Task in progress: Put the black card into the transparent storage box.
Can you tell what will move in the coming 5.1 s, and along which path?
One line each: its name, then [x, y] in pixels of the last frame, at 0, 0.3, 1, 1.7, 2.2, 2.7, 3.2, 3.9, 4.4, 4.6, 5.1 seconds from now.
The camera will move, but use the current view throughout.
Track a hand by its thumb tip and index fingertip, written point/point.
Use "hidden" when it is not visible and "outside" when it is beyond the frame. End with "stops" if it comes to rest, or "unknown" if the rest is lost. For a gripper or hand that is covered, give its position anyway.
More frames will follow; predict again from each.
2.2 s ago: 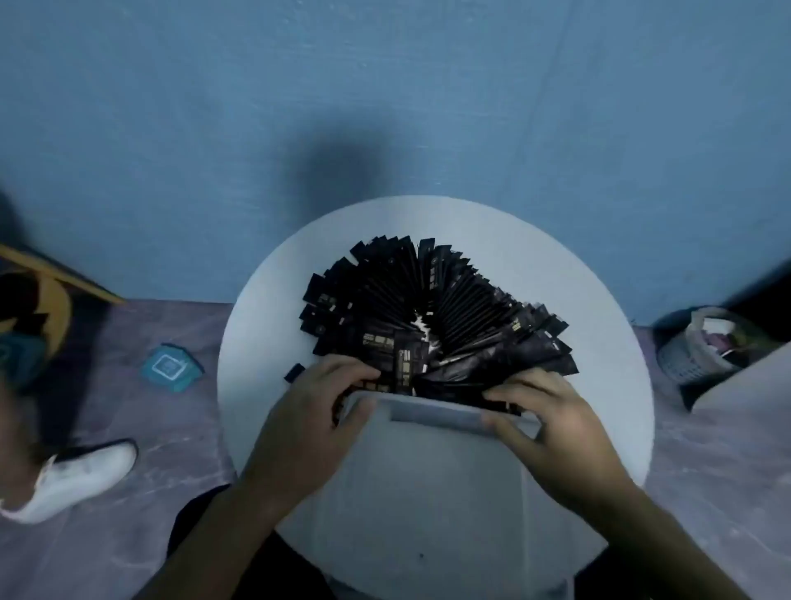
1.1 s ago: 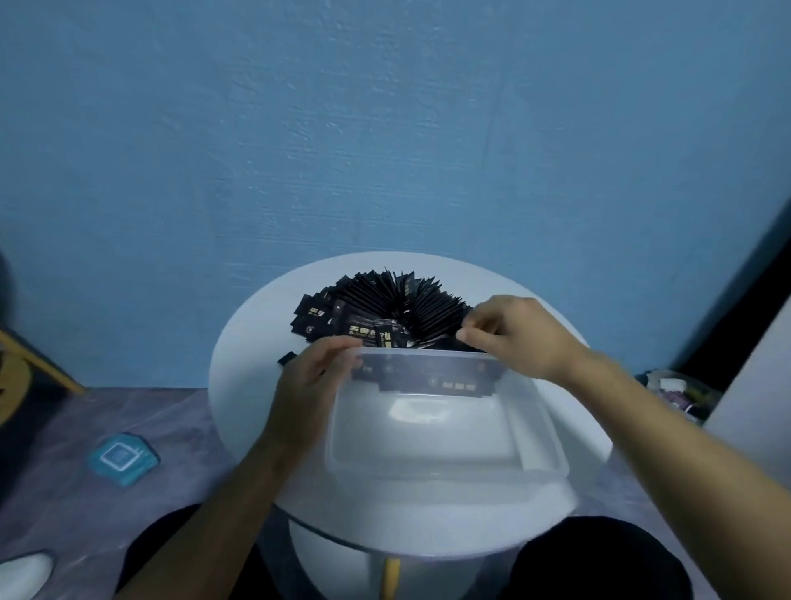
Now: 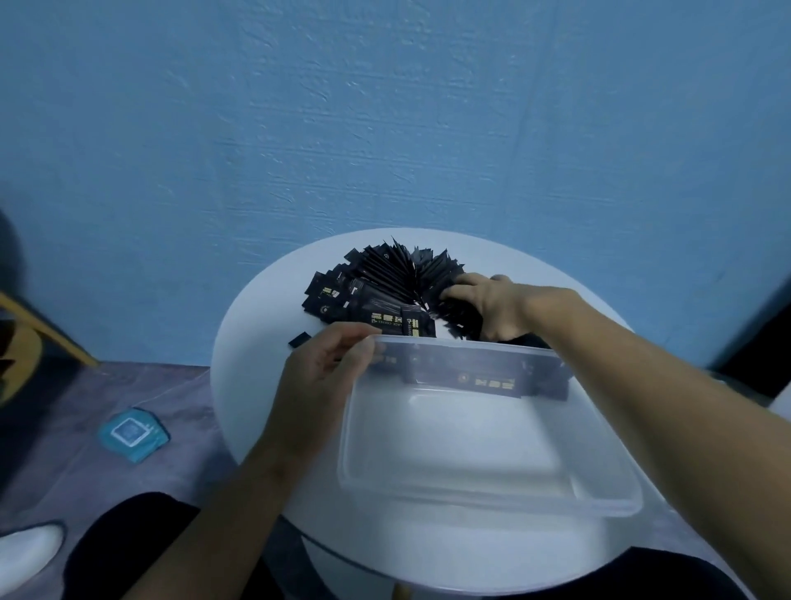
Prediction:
bunch of black cards: [467, 314] [463, 313] [441, 375] [455, 447] [441, 446] [446, 446] [448, 443] [447, 438] [447, 429] [447, 446] [432, 447]
right hand: [485, 330]/[441, 295] [481, 334]/[452, 306] [455, 421]/[447, 372] [461, 452]/[449, 412] [439, 458]/[437, 427] [445, 429]/[444, 414] [454, 442]/[424, 410] [449, 461]/[431, 416] [427, 422]/[430, 406] [419, 435]/[426, 417] [419, 478]/[431, 436]

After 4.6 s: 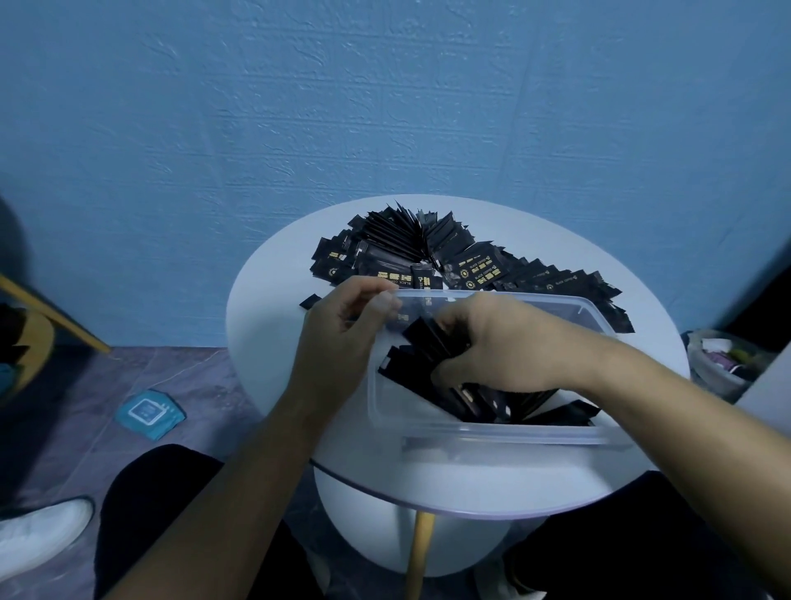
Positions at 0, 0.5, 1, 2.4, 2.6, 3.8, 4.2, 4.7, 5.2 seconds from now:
bunch of black cards: [463, 384] [449, 386] [469, 365] [451, 387] [453, 374] [438, 394] stops
left hand: [386, 294]/[395, 292] [381, 296]/[395, 291] [387, 295]/[396, 293] [384, 295]/[396, 291] [384, 296]/[396, 291] [383, 296]/[394, 291] [383, 296]/[394, 290] [378, 295]/[395, 291] [394, 279]/[405, 275]
right hand: [436, 376]/[442, 360] [437, 416]/[446, 379] [435, 359]/[443, 356] [461, 420]/[469, 391] [461, 410]/[468, 385] [388, 393]/[411, 343] [386, 387]/[386, 345] [394, 384]/[402, 363] [415, 386]/[416, 360]

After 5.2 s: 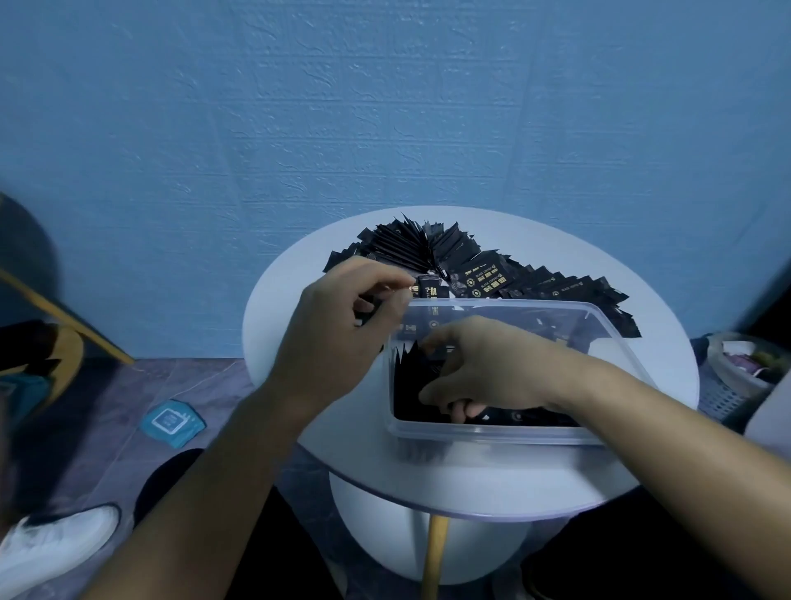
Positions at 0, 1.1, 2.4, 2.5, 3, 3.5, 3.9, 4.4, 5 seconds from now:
left hand: [399, 289]/[410, 285] [416, 357]/[436, 366] [411, 359]/[398, 387] [413, 359]/[401, 384] [410, 361]/[424, 362] [412, 364]/[409, 366] [413, 366]/[441, 351] [416, 360]/[427, 367] [415, 363]/[414, 365]
right hand: [422, 391]/[424, 366] [478, 395]/[445, 378] [444, 400]/[446, 371] [438, 402]/[451, 377] [440, 397]/[477, 402] [440, 394]/[457, 412] [435, 398]/[444, 405] [469, 374]/[450, 375] [476, 370]/[443, 362]

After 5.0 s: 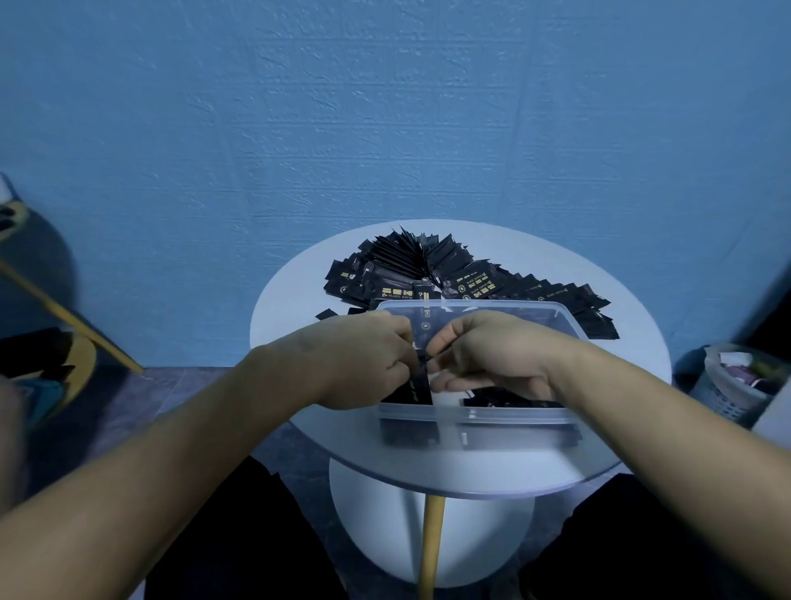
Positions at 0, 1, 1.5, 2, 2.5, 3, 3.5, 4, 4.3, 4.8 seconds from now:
bunch of black cards: [421, 385] [420, 387] [419, 386] [471, 390] [475, 390] [461, 380] [458, 377] [449, 382] stops
left hand: [405, 359]/[406, 361] [402, 357]/[405, 376] [404, 363]/[428, 378] [403, 360]/[413, 388] [403, 361]/[415, 388] [403, 360]/[416, 387] [404, 362]/[417, 387] [403, 360]/[417, 381] [404, 359]/[414, 372] [414, 354]/[430, 362]
right hand: [462, 366]/[432, 358] [469, 382]/[425, 392] [477, 381]/[441, 367] [512, 433]/[484, 388] [497, 408]/[483, 378] [480, 386]/[481, 372] [447, 366]/[461, 358] [440, 380]/[461, 377] [434, 374]/[457, 374] [432, 370]/[455, 370]

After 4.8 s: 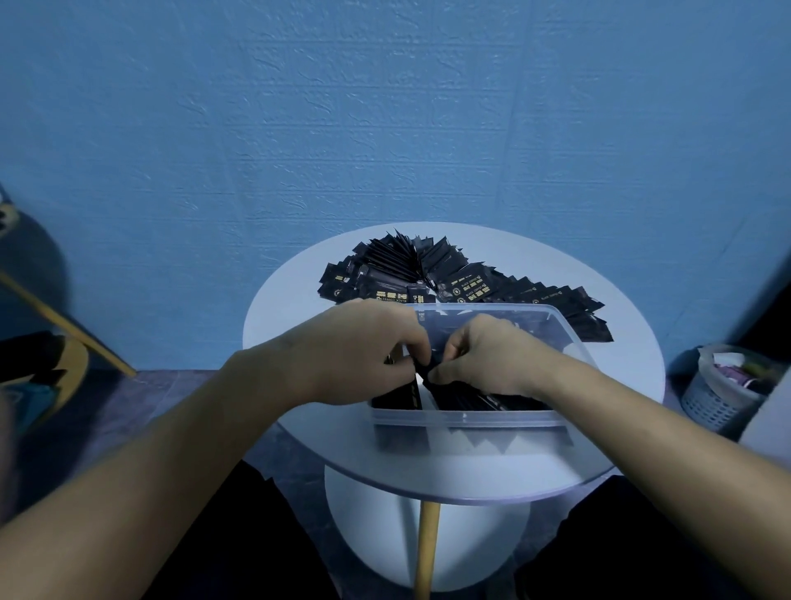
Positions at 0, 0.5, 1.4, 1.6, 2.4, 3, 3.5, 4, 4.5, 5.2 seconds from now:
bunch of black cards: [441, 388] [437, 387] [442, 386] [440, 387] [457, 384] [433, 386] [425, 380] [447, 385] [455, 381] [458, 382]
left hand: [407, 358]/[424, 366] [416, 364]/[434, 365] [440, 384]/[427, 365] [439, 386]/[437, 352] [448, 394]/[434, 368] [435, 394]/[431, 364] [455, 397]/[428, 364] [439, 402]/[428, 366] stops
right hand: [426, 374]/[449, 373] [442, 393]/[473, 395] [445, 376]/[458, 389] [449, 393]/[460, 400] [454, 326]/[446, 329] [454, 414]/[461, 416] [454, 415]/[433, 412] [467, 397]/[451, 377] [499, 405]/[485, 374] [489, 409]/[472, 369]

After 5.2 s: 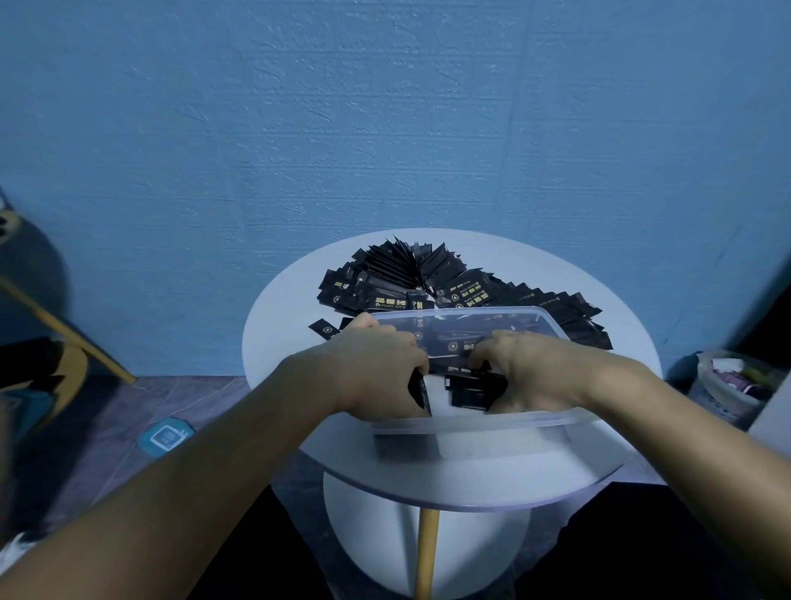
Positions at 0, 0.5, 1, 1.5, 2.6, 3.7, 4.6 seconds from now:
bunch of black cards: [456, 388] [455, 388] [454, 380] [451, 381] [445, 377] [429, 385] [433, 383]
left hand: [438, 406]/[427, 372] [438, 406]/[420, 374] [448, 405]/[428, 373] [447, 406]/[427, 378] [450, 404]/[420, 364] [458, 409]/[454, 349] [448, 401]/[426, 365]
right hand: [487, 416]/[470, 376] [485, 413]/[474, 378] [473, 399]/[478, 383] [477, 413]/[468, 380] [450, 402]/[461, 378] [446, 398]/[440, 364] [451, 420]/[426, 360]

